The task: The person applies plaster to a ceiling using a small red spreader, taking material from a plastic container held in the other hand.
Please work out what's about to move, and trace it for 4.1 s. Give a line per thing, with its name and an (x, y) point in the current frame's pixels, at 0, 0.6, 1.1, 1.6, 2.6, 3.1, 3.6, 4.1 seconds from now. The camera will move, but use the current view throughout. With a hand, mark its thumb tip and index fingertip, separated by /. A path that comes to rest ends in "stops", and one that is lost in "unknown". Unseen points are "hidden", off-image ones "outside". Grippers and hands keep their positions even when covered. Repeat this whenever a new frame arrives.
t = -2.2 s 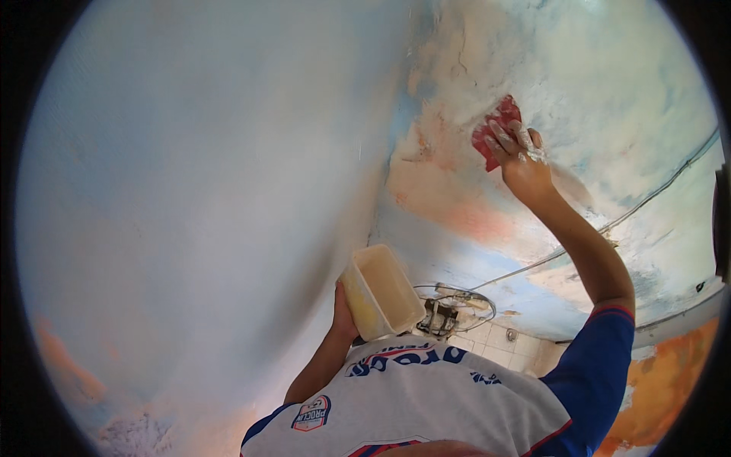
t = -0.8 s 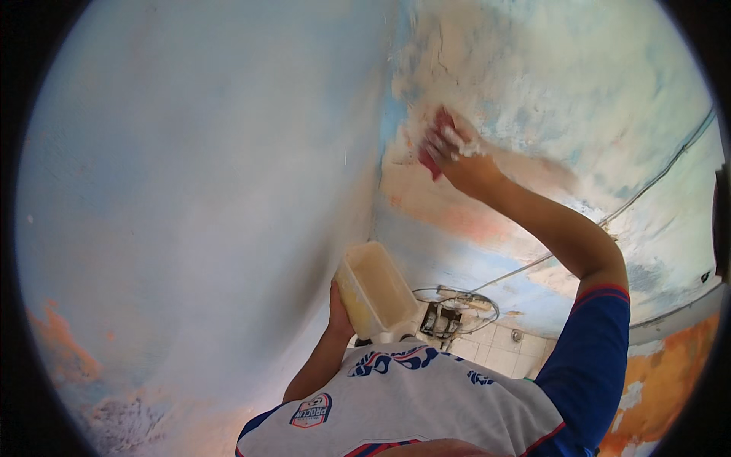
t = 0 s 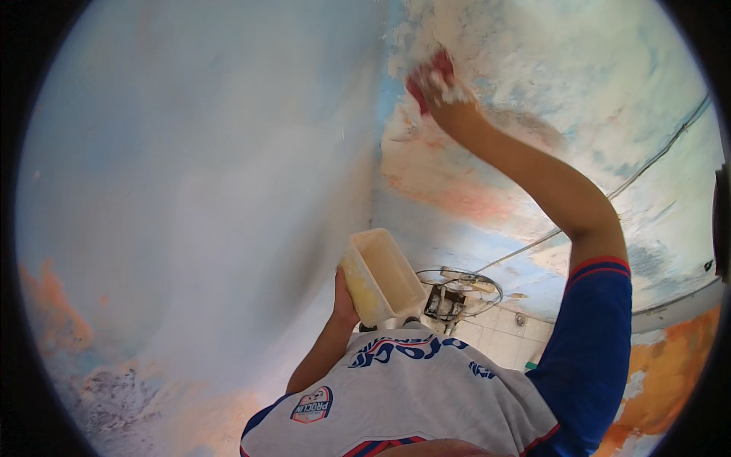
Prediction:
red plaster spreader: (429, 79) (415, 139) (423, 168) (480, 207) (539, 283) (554, 290) (560, 293) (551, 287)
plastic plaster container: (383, 276) (378, 279) (374, 280) (375, 248) (481, 276) hidden hidden hidden
right hand: (435, 84)/(419, 62) (417, 144)/(413, 123) (419, 174)/(414, 156) (493, 221)/(497, 192) (543, 296)/(544, 274) (557, 299)/(555, 282) (565, 300)/(565, 282) (559, 296)/(557, 274)

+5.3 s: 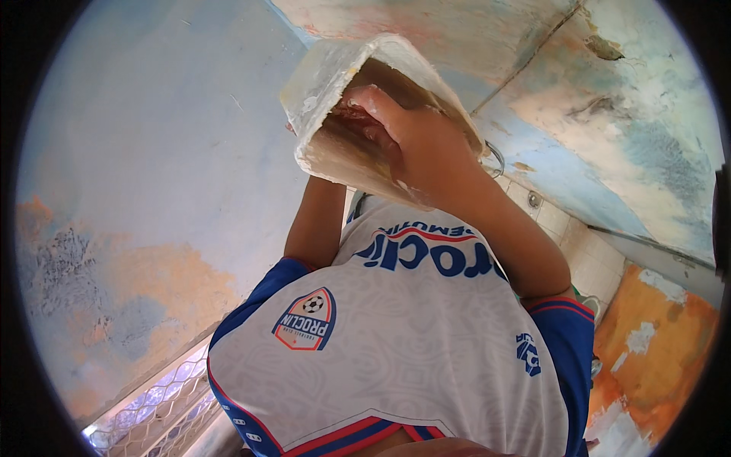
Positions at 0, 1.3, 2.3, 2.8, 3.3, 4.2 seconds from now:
red plaster spreader: (362, 120) (369, 108) (367, 125) (368, 134) (390, 76) outside
right hand: (376, 132)/(355, 102) (398, 123)/(385, 88) (381, 136)/(375, 111) (389, 139)/(386, 111) (406, 70)/(409, 52) outside

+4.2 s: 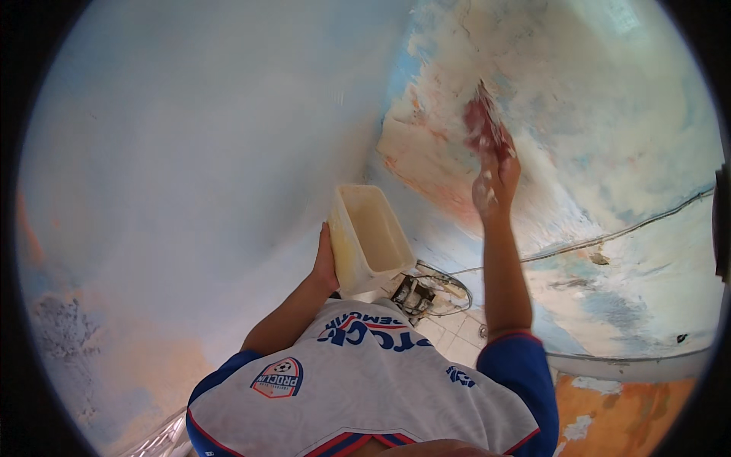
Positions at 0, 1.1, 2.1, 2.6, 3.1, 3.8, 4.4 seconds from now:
red plaster spreader: (484, 120) (456, 50) (454, 48) (459, 49) (471, 61) (466, 36) (456, 1)
plastic plaster container: (370, 240) (365, 218) stops
left hand: (326, 220)/(363, 218) (322, 203)/(359, 198) (320, 201)/(356, 198) unknown
right hand: (480, 144)/(484, 119) (458, 87)/(447, 58) (460, 75)/(440, 51) (462, 82)/(453, 58) (467, 84)/(452, 53) (472, 65)/(455, 31) (467, 33)/(449, 3)

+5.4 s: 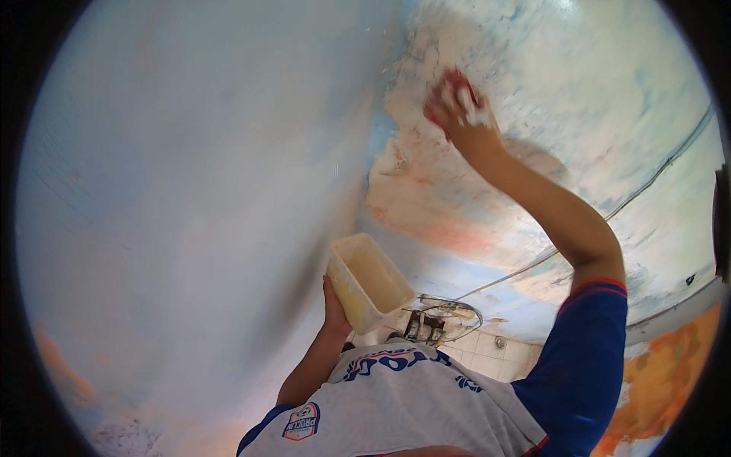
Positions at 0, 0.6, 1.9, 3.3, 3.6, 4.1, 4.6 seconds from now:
red plaster spreader: (450, 101) (443, 194) (410, 90) (415, 75) (445, 85) (422, 105) (401, 125)
plastic plaster container: (369, 281) (367, 291) (369, 289) (358, 293) (358, 296) (355, 296) (362, 296)
left hand: (325, 276)/(355, 265) (323, 281)/(353, 271) (325, 279)/(357, 271) (312, 284)/(344, 274) (313, 286)/(344, 276) (312, 291)/(341, 279) (319, 289)/(349, 277)
right hand: (448, 120)/(437, 99) (435, 198)/(434, 185) (430, 104)/(406, 97) (442, 87)/(413, 74) (461, 91)/(440, 83) (443, 115)/(421, 104) (421, 139)/(406, 127)

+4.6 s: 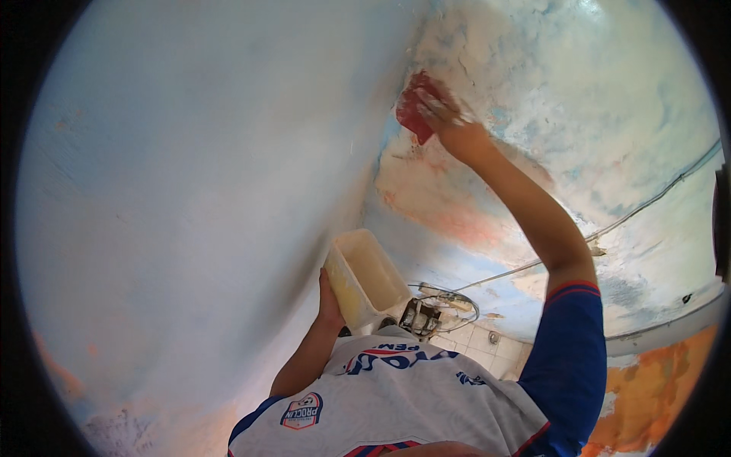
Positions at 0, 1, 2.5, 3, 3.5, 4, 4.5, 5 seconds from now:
red plaster spreader: (421, 106) (424, 127) (423, 91) (425, 98) (456, 106) (505, 182) (504, 245) (524, 335)
plastic plaster container: (367, 279) hidden (369, 281) (368, 279) (370, 279) (378, 270) (401, 254) (464, 266)
right hand: (441, 122)/(426, 108) (430, 139)/(422, 121) (443, 102)/(434, 89) (445, 109)/(436, 95) (477, 119)/(467, 103) (522, 196)/(519, 176) (506, 277)/(503, 266) (529, 344)/(531, 329)

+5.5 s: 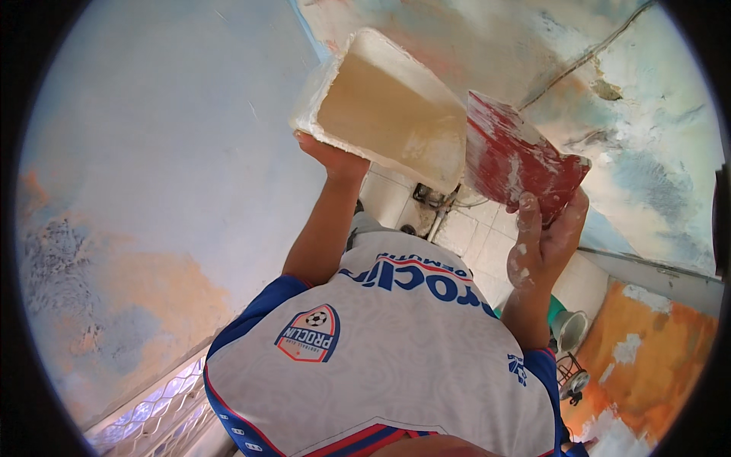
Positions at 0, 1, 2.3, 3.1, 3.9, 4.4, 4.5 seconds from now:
red plaster spreader: (521, 160) (523, 150) (483, 198) (442, 150) (405, 104) (403, 102) (396, 118)
plastic plaster container: (383, 109) (451, 160) (395, 124) (388, 116) (374, 115) (354, 107) (342, 94)
left hand: (289, 129)/(328, 80) (374, 116)/(423, 101) (313, 106)/(362, 74) (325, 96)/(361, 82) (332, 84)/(355, 87) (301, 90)/(337, 81) (286, 93)/(324, 75)
right hand: (528, 195)/(553, 166) (547, 164)/(557, 132) (515, 203)/(500, 156) (470, 139)/(456, 112) (425, 93)/(414, 83) (423, 98)/(420, 82) (420, 104)/(417, 84)

